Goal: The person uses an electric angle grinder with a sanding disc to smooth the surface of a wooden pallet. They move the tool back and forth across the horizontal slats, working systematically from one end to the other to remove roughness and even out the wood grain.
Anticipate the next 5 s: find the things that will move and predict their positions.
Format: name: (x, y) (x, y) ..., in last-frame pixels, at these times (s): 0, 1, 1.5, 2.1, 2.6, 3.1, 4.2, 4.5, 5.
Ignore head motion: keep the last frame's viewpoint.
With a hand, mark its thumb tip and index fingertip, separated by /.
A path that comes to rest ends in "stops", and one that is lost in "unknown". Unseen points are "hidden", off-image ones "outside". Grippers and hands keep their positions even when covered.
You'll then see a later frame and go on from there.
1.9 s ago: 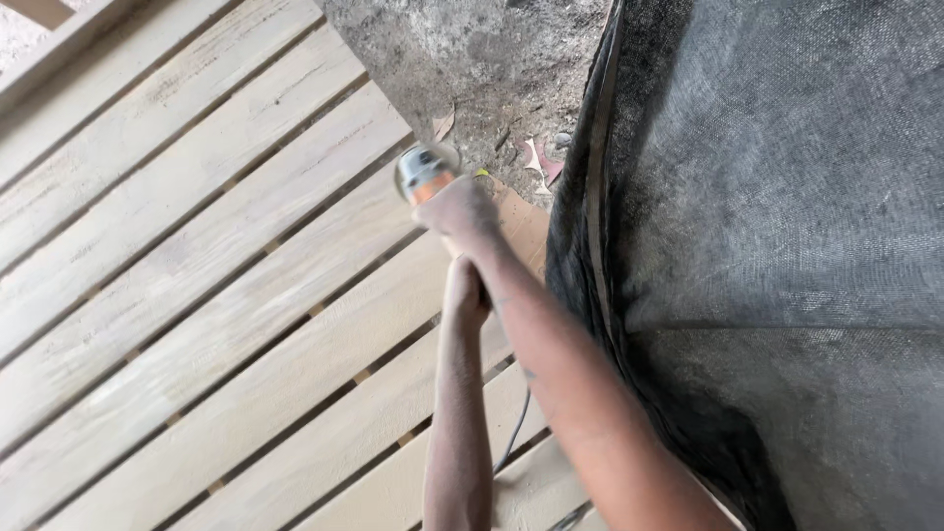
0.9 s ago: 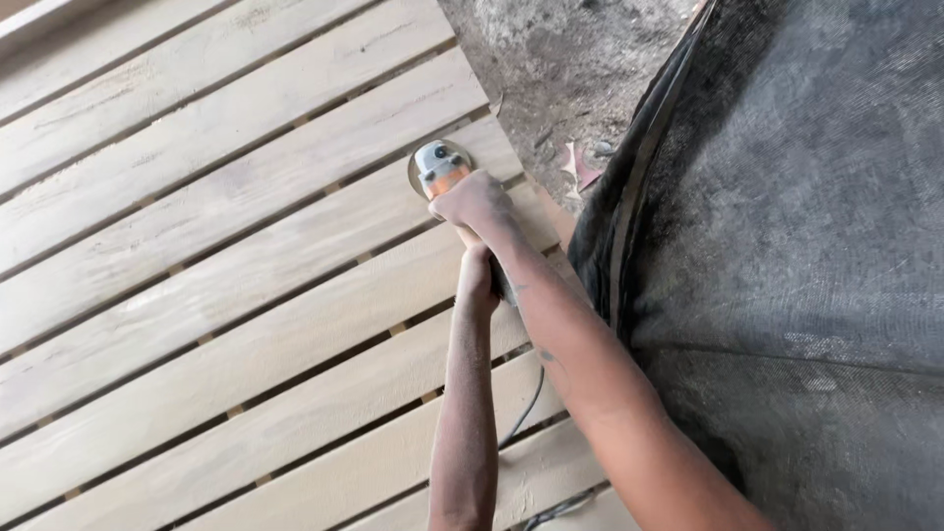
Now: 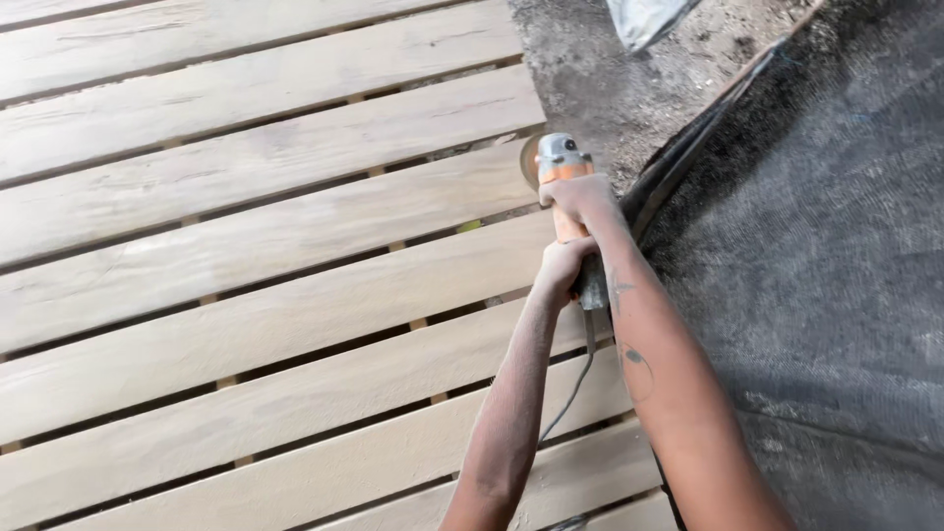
orange and silver corded angle grinder: (569, 207) (549, 203) (612, 205) (572, 203) (456, 243) (481, 235) (424, 238) (401, 244) (474, 227)
left hand: (598, 241)/(599, 244) (589, 227)/(595, 227) (643, 236)/(641, 242) (610, 243)/(609, 247) (497, 272)/(504, 271) (510, 267)/(518, 268) (458, 276)/(467, 277) (436, 275)/(444, 275) (513, 265)/(514, 265)
right hand: (545, 199)/(573, 189) (520, 203)/(547, 190) (590, 204)/(617, 194) (542, 201)/(561, 191) (421, 247)/(442, 224) (471, 233)/(458, 230) (392, 242)/(426, 222) (368, 247)/(399, 230) (442, 223)/(458, 208)

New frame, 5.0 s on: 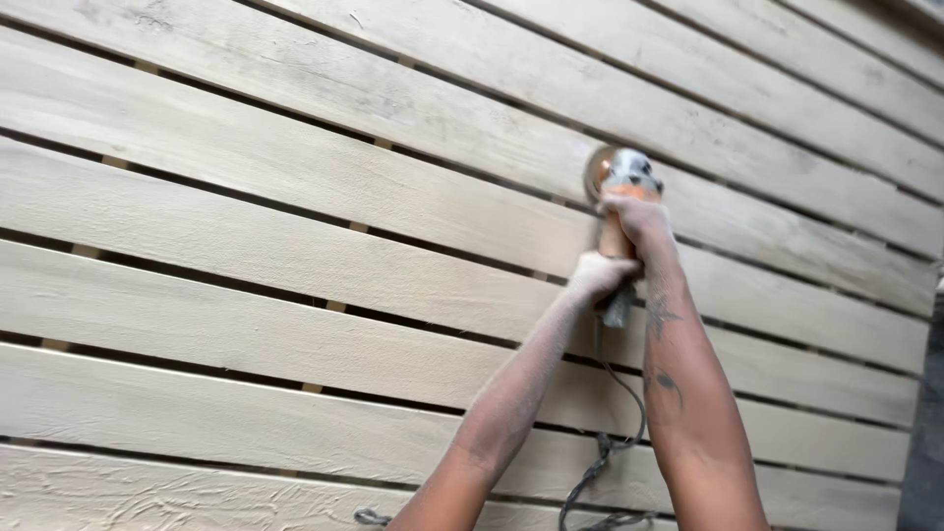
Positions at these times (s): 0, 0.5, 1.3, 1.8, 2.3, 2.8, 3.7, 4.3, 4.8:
orange and silver corded angle grinder: (621, 223) (573, 215) (550, 208) (681, 243) (654, 236) (569, 210) (478, 172) (644, 242) (570, 180)
left hand: (639, 268)/(630, 269) (596, 256)/(591, 259) (573, 244)/(572, 246) (701, 285)/(692, 286) (673, 282)/(664, 282) (597, 249)/(589, 251) (503, 208)/(506, 211) (662, 280)/(650, 282) (599, 224)/(592, 227)
right hand: (605, 206)/(611, 201) (555, 212)/(557, 194) (532, 207)/(524, 197) (660, 227)/(671, 220) (636, 222)/(652, 227) (549, 202)/(567, 196) (451, 161)/(475, 153) (627, 217)/(637, 214) (546, 173)/(563, 163)

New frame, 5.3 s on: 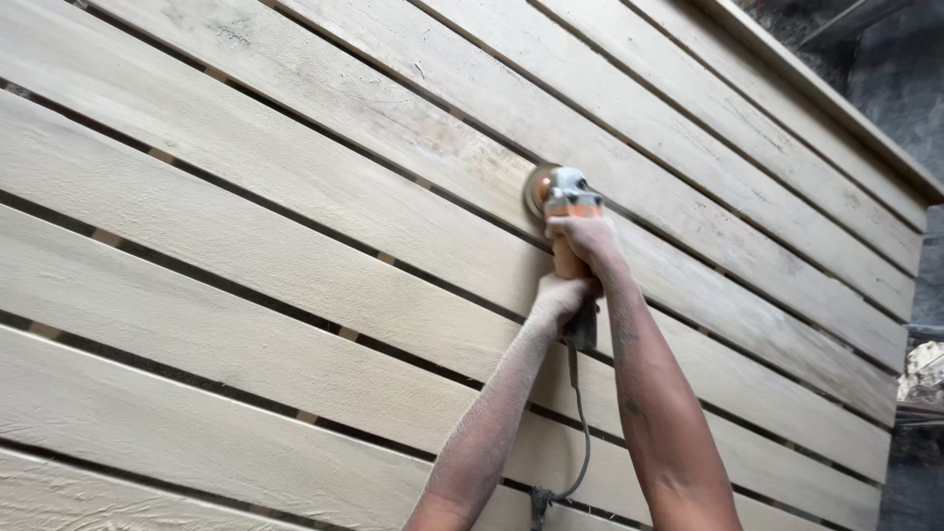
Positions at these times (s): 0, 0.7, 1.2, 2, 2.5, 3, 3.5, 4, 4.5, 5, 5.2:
orange and silver corded angle grinder: (572, 240) (587, 237) (571, 235) (569, 238) (642, 273) (660, 290) (620, 264) (651, 292) (651, 298) (618, 268) (628, 274)
left hand: (602, 282)/(594, 285) (613, 283)/(605, 285) (597, 275)/(589, 279) (593, 276)/(584, 281) (662, 316)/(653, 320) (677, 328)/(665, 329) (634, 304)/(629, 309) (668, 330)/(657, 332) (664, 334)/(652, 334) (639, 302)/(632, 310) (656, 306)/(645, 313)
right hand: (553, 233)/(571, 222) (563, 232)/(579, 222) (551, 223)/(567, 217) (552, 232)/(566, 228) (626, 261)/(638, 263) (647, 275)/(659, 277) (605, 254)/(616, 255) (632, 277)/(645, 268) (635, 280)/(652, 288) (602, 260)/(621, 251) (613, 264)/(626, 257)

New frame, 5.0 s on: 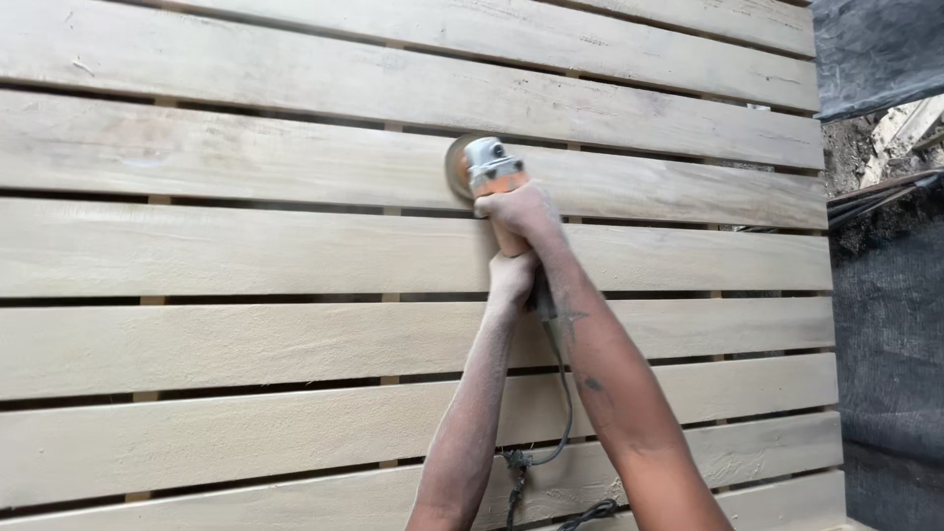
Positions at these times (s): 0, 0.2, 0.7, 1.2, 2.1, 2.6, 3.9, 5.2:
orange and silver corded angle grinder: (507, 214) (522, 215) (520, 207) (519, 212) (552, 213) (530, 205) (514, 210) (522, 210)
left hand: (539, 246)/(539, 254) (559, 244)/(555, 251) (551, 244)/(550, 249) (555, 251)/(550, 253) (579, 247)/(571, 253) (561, 242)/(559, 247) (542, 247)/(540, 245) (556, 243)/(551, 249)
right hand: (481, 213)/(509, 191) (497, 213)/(517, 195) (491, 202)/(508, 179) (497, 211)/(515, 203) (525, 194)/(539, 186) (501, 193)/(519, 181) (498, 203)/(484, 199) (497, 208)/(516, 192)

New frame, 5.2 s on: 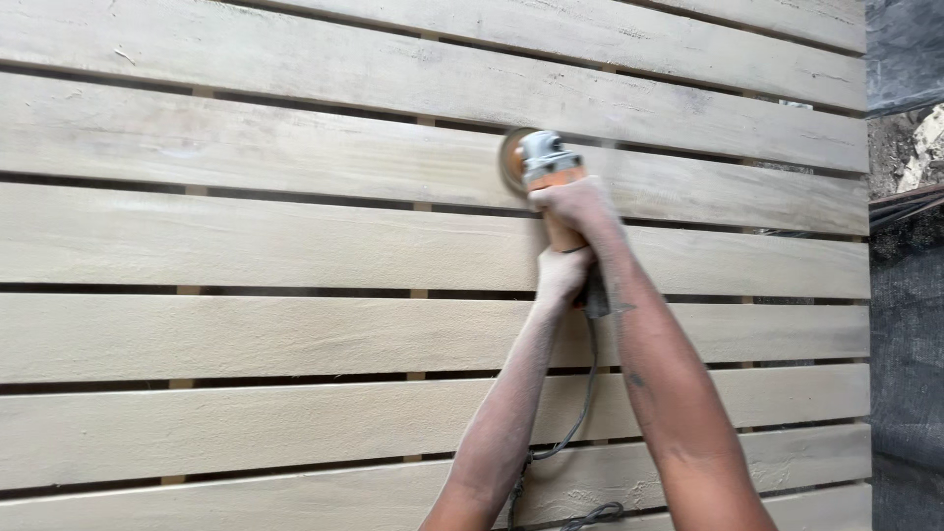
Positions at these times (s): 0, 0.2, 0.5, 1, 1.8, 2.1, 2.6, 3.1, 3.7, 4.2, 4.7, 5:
orange and silver corded angle grinder: (562, 208) (615, 224) (607, 228) (411, 175) (544, 209) (482, 222) (481, 208) (611, 221) (530, 194) (407, 193) (527, 201) (473, 189)
left hand: (596, 243)/(590, 248) (645, 260)/(635, 265) (629, 269)/(618, 270) (464, 221)/(468, 225) (561, 258)/(554, 263) (503, 261)/(503, 263) (511, 245)/(512, 249) (635, 263)/(624, 266) (551, 236)/(548, 241) (443, 229)/(450, 234) (554, 244)/(547, 246) (503, 229)/(505, 234)
right hand: (537, 206)/(556, 190) (586, 210)/(599, 189) (585, 219)/(590, 199) (390, 176)/(413, 158) (518, 204)/(548, 199) (459, 215)/(467, 197) (461, 211)/(467, 189) (590, 206)/(612, 200) (503, 185)/(528, 179) (377, 191)/(402, 178) (501, 193)/(521, 183) (457, 193)/(448, 184)

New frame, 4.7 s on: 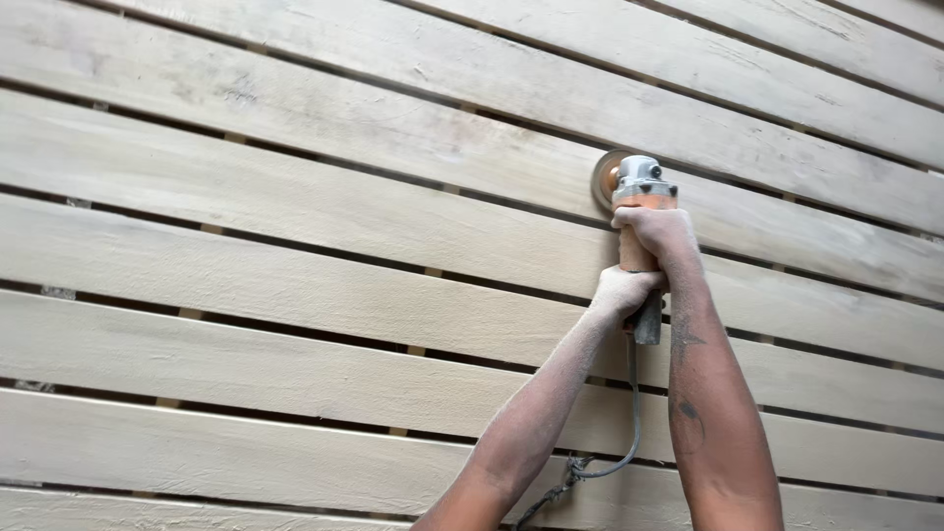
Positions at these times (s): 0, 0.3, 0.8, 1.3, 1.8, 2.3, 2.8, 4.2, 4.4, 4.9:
orange and silver corded angle grinder: (640, 233) (588, 214) (642, 221) (672, 236) (563, 197) (680, 229) (635, 222) (678, 228) (634, 208) (566, 196)
left hand: (663, 278)/(652, 279) (612, 256)/(608, 260) (673, 263)/(665, 265) (694, 285)/(684, 287) (600, 233)/(593, 239) (708, 272)/(697, 274) (653, 262)/(650, 267) (700, 276)/(690, 281) (655, 255)/(650, 261) (602, 234)/(598, 241)
right hand: (616, 222)/(634, 216) (571, 215)/(564, 206) (617, 212)/(636, 208) (652, 222)/(674, 223) (544, 195)/(568, 188) (657, 218)/(681, 210) (619, 213)/(605, 198) (659, 218)/(681, 215) (612, 200)/(632, 196) (549, 199)/(568, 187)

